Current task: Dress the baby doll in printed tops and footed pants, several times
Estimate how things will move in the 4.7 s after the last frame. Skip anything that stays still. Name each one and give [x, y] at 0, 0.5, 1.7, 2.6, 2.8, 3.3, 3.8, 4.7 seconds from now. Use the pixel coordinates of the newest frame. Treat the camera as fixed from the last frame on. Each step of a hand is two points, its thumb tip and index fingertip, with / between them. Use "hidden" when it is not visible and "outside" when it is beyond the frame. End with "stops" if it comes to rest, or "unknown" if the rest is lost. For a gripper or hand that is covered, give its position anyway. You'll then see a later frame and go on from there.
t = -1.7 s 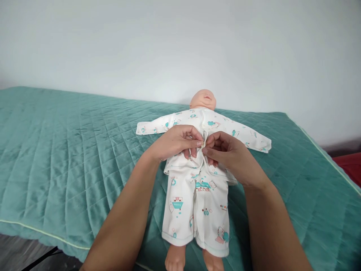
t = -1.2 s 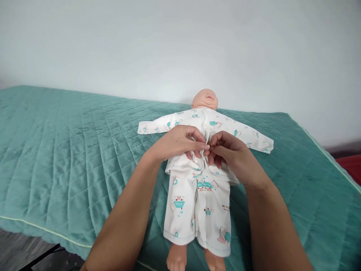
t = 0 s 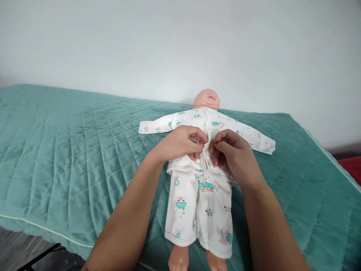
white top with teal prints: [206, 129] [206, 130] [207, 129] [200, 146] [203, 146] [203, 142] [204, 138] [204, 138]
left hand: [201, 148]/[207, 145] [200, 147]/[207, 140] [201, 148]/[206, 139] [169, 173]/[174, 175] [166, 174]/[173, 169] [152, 155]/[158, 145] [144, 130]/[147, 118] [140, 133]/[146, 128]
right hand: [215, 147]/[217, 143] [213, 145]/[215, 141] [207, 143]/[208, 152] [207, 179]/[205, 179] [228, 192]/[225, 185] [237, 177]/[234, 168] [251, 146]/[263, 138] [258, 147]/[267, 138]

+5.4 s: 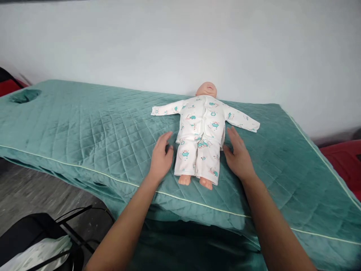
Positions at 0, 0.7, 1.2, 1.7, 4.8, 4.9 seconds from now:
left hand: [170, 145]/[173, 133] [180, 175]/[180, 172] [171, 176]/[173, 173] [197, 176]/[198, 173] [184, 144]/[188, 131] [180, 135]/[183, 124]
right hand: [225, 147]/[226, 129] [194, 175]/[190, 175] [199, 180]/[197, 178] [211, 182]/[214, 177] unknown

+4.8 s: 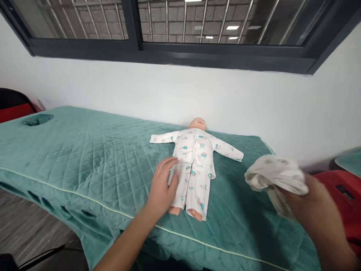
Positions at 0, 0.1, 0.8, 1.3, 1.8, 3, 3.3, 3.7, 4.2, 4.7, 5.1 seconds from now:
cream printed garment: hidden [262, 183] [275, 192] stops
left hand: [175, 172]/[179, 161] [172, 163]/[176, 154] [191, 152]/[194, 141] [194, 130]/[198, 129] [194, 131]/[199, 130] [195, 130]/[200, 130] [196, 131]/[200, 131] [194, 136]/[197, 137] [195, 140]/[197, 139] [195, 144]/[194, 147] [194, 150]/[191, 152]

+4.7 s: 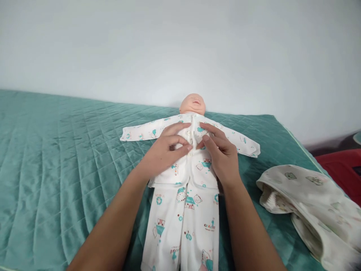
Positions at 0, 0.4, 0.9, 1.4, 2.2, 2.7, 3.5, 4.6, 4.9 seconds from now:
white top with teal prints: [191, 152] [190, 151] [190, 152] [189, 151] [190, 150] [166, 133] [162, 148] stops
left hand: [190, 146]/[189, 151] [190, 157]/[185, 159] [191, 155]/[185, 158] [189, 152]/[186, 156] [190, 155]/[192, 155] [153, 119]/[154, 121] [163, 129]/[168, 119] [152, 124]/[153, 115] [152, 124]/[156, 121]
right hand: [204, 136]/[197, 147] [197, 139]/[192, 152] [196, 143]/[191, 153] [189, 153]/[190, 158] [188, 149]/[195, 149] [224, 129]/[221, 134] [215, 134]/[218, 124] [161, 127]/[159, 122] [163, 131]/[162, 123]

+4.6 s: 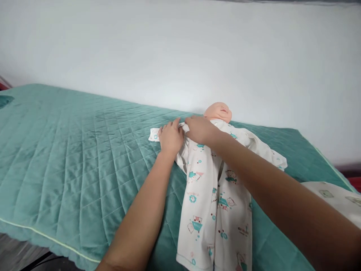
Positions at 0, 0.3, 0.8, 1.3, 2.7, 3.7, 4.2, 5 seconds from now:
baby doll: [217, 169] [218, 168] [219, 168] [230, 163] [223, 171] [209, 171] [206, 167] [207, 174]
white top with teal prints: [184, 151] [184, 151] [186, 155] [191, 154] [246, 155] [244, 165] [239, 163] [246, 167]
left hand: [179, 128]/[180, 119] [180, 128]/[182, 125] [179, 127]/[181, 123] [175, 129]/[179, 123] [208, 132]/[221, 126] [242, 147]/[242, 146] [241, 138]/[243, 133] [249, 145]/[247, 140]
right hand: [189, 131]/[186, 127] [188, 136]/[188, 128] [185, 136]/[180, 129] [202, 127]/[195, 121] [257, 146]/[253, 136] [258, 145]/[256, 144] [265, 144]/[259, 143] [279, 151]/[282, 135]

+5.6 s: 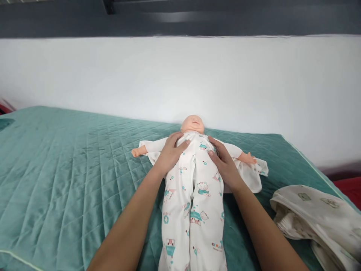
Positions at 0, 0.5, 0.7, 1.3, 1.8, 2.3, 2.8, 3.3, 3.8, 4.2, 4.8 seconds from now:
baby doll: [195, 177] [195, 177] [195, 177] [195, 177] [195, 177] [195, 177] [195, 177] [195, 177] [196, 172] [198, 167] [197, 173]
white pants with teal prints: [193, 203] [194, 205] [194, 208] [195, 227] [196, 231] [196, 240] [195, 239] [196, 242] [195, 230] [195, 218] [194, 230]
left hand: [188, 141]/[187, 135] [194, 144]/[190, 144] [194, 146]/[190, 151] [186, 152]/[182, 168] [177, 171]/[176, 174] [176, 170]/[176, 177] [168, 178]/[170, 193] [175, 186]/[175, 186] [178, 171]/[177, 171] [178, 165]/[179, 169] [175, 181]/[176, 185]
right hand: [209, 151]/[209, 138] [203, 163]/[207, 139] [201, 164]/[207, 140] [202, 164]/[207, 161] [205, 169]/[207, 167] [213, 190]/[217, 191] [212, 187]/[218, 190] [213, 193]/[227, 201] [211, 201]/[213, 181] [206, 189]/[215, 183] [210, 189]/[229, 204]

